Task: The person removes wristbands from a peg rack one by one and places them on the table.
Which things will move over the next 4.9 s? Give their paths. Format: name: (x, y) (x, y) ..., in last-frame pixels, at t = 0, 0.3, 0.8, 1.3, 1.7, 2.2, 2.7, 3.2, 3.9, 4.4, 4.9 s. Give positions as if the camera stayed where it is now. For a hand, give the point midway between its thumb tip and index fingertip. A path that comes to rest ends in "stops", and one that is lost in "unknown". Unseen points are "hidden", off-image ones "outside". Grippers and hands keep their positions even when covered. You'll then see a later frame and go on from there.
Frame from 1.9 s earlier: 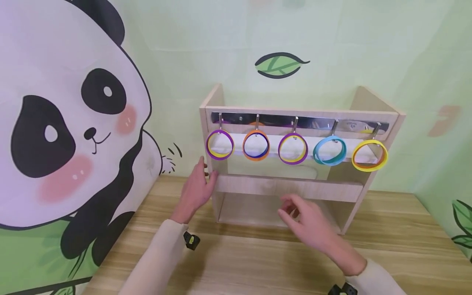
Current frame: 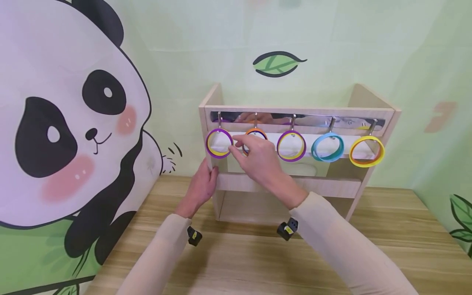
purple wristband: (219, 143) (219, 143) (218, 143) (218, 143) (219, 143) (220, 143) (220, 143) (219, 145) (222, 145) (223, 150) (235, 164)
right hand: (229, 143) (229, 142) (227, 142) (227, 141) (228, 142) (228, 138) (228, 136) (227, 132) (228, 134) (230, 137) (237, 148)

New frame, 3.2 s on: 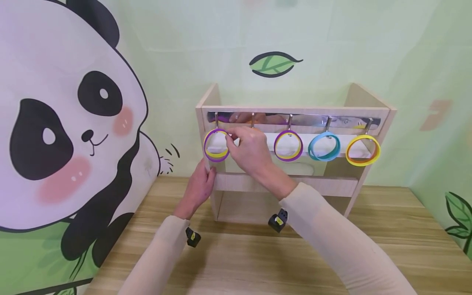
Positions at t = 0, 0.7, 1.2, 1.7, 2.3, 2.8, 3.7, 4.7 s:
purple wristband: (217, 145) (219, 145) (221, 151) (234, 165) (253, 204) (263, 233) (259, 249) (249, 247)
right hand: (224, 132) (226, 134) (228, 137) (234, 148) (248, 187) (255, 215) (254, 230) (245, 233)

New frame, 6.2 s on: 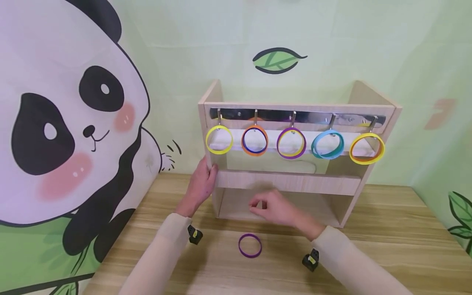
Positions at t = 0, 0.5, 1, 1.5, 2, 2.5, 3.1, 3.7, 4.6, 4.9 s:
right hand: (246, 205) (242, 185) (231, 165) (225, 158) (227, 153) (226, 149) (225, 148) (223, 147) (222, 150) (221, 151)

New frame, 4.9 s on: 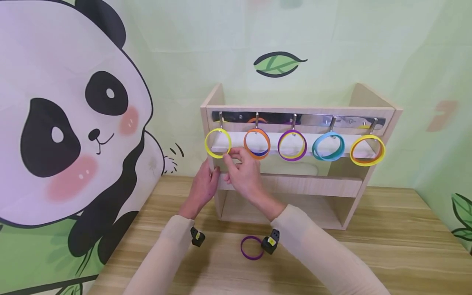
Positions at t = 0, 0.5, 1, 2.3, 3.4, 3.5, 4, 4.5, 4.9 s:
yellow wristband: (218, 143) (217, 144) (217, 143) (218, 142) (221, 142) (222, 144) (224, 143) (225, 153) (248, 185)
right hand: (223, 154) (221, 153) (223, 151) (225, 147) (229, 147) (230, 149) (233, 150) (236, 155) (256, 181)

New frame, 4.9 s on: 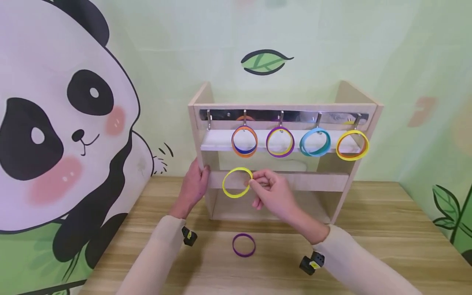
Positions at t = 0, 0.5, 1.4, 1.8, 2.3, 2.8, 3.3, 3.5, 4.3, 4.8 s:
yellow wristband: (237, 183) (258, 214) (269, 240) stops
right hand: (246, 179) (262, 206) (269, 225) (269, 226) (267, 226) (266, 226) (266, 217) (264, 214) (262, 182) (260, 168)

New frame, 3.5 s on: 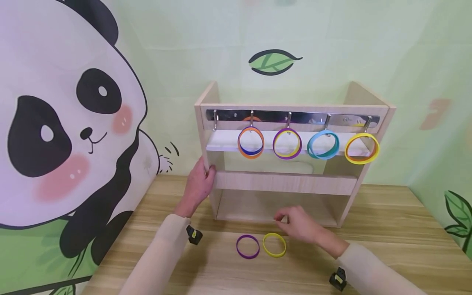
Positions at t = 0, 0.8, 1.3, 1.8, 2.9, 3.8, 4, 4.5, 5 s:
orange wristband: (251, 143) (251, 143) (251, 143) (251, 143) (250, 143) (253, 147) (254, 147) (261, 160) (272, 178)
right hand: (269, 216) (268, 184) (266, 170) (261, 152) (255, 143) (257, 139) (258, 138) (259, 145) (269, 162)

